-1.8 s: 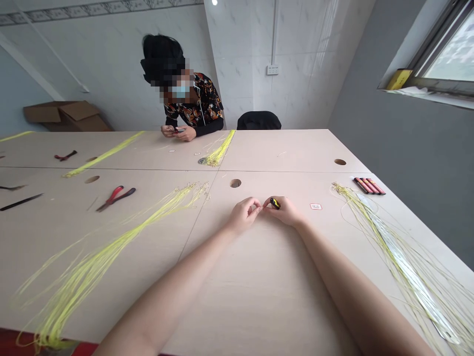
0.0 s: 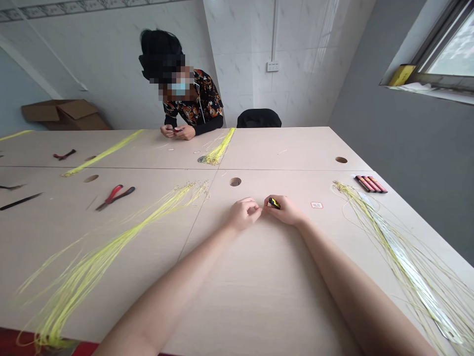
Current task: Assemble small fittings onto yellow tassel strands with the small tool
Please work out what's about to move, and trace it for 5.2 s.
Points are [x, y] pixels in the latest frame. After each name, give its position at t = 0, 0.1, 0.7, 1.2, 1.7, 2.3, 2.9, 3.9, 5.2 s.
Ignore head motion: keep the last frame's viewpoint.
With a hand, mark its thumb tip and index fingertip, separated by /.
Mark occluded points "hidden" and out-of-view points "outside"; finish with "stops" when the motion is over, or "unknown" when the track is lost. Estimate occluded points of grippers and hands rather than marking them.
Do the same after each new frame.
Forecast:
left hand: [259, 210]/[258, 215] [260, 209]/[260, 213] [264, 211]/[266, 210] [263, 207]/[264, 209] [264, 208]/[264, 211] [263, 208]/[263, 215] [264, 209]/[262, 215] [264, 211]/[260, 218] [263, 211]/[260, 218]

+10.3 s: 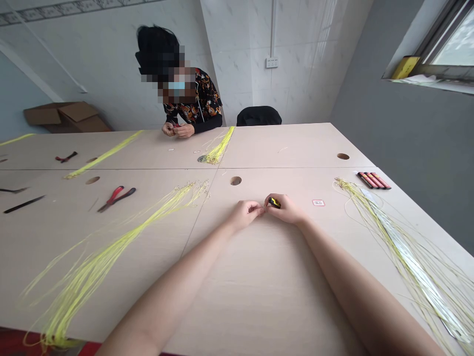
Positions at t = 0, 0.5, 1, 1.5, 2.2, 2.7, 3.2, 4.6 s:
thin yellow strand with small fitting: [264, 207] [265, 207] [265, 205] [255, 200] [260, 201] [261, 202] [260, 205] [255, 205]
left hand: [266, 209]/[262, 217] [266, 209]/[262, 217] [265, 206]/[262, 214] [256, 195]/[255, 205] [259, 199]/[258, 208] [261, 201]/[261, 207] [262, 201]/[260, 209] [255, 205]/[248, 209]
right hand: [269, 208]/[266, 209] [268, 209]/[267, 211] [268, 207]/[267, 209] [269, 204]/[267, 206] [263, 200]/[262, 202] [262, 201]/[263, 203] [261, 203]/[263, 205] [257, 207]/[259, 205]

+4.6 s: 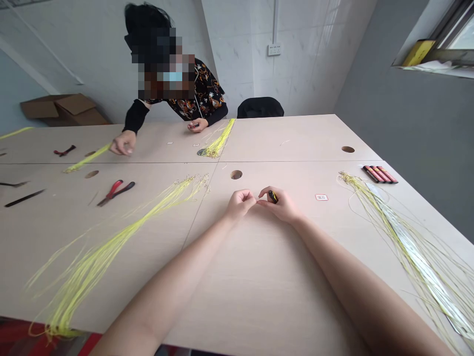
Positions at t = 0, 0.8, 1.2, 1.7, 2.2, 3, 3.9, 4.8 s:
left hand: [256, 199]/[249, 204] [255, 199]/[253, 205] [257, 198]/[253, 202] [257, 198]/[256, 201] [257, 198]/[258, 202] [261, 202]/[258, 208] [261, 201]/[259, 207] [259, 197]/[255, 203]
right hand: [258, 201]/[260, 199] [259, 203]/[260, 204] [264, 203]/[259, 203] [264, 201]/[258, 202] [265, 200]/[259, 201] [266, 201]/[264, 201] [270, 200]/[266, 202] [264, 198]/[262, 198]

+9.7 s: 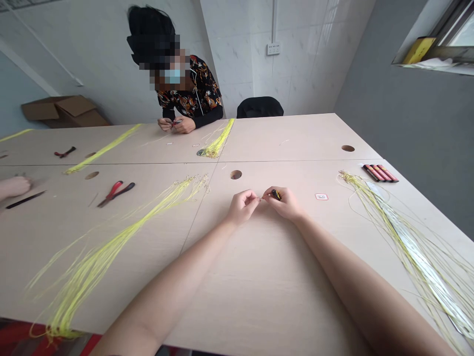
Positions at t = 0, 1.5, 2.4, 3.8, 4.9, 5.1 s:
small black and yellow tool: [276, 195] [273, 196] [267, 203] stops
thin yellow strand with small fitting: [261, 199] [250, 189] [259, 195] stops
left hand: [260, 199]/[255, 205] [250, 191]/[246, 202] [259, 196]/[257, 204] stops
right hand: [267, 197]/[264, 201] [261, 191]/[269, 203] [261, 198]/[267, 216] stops

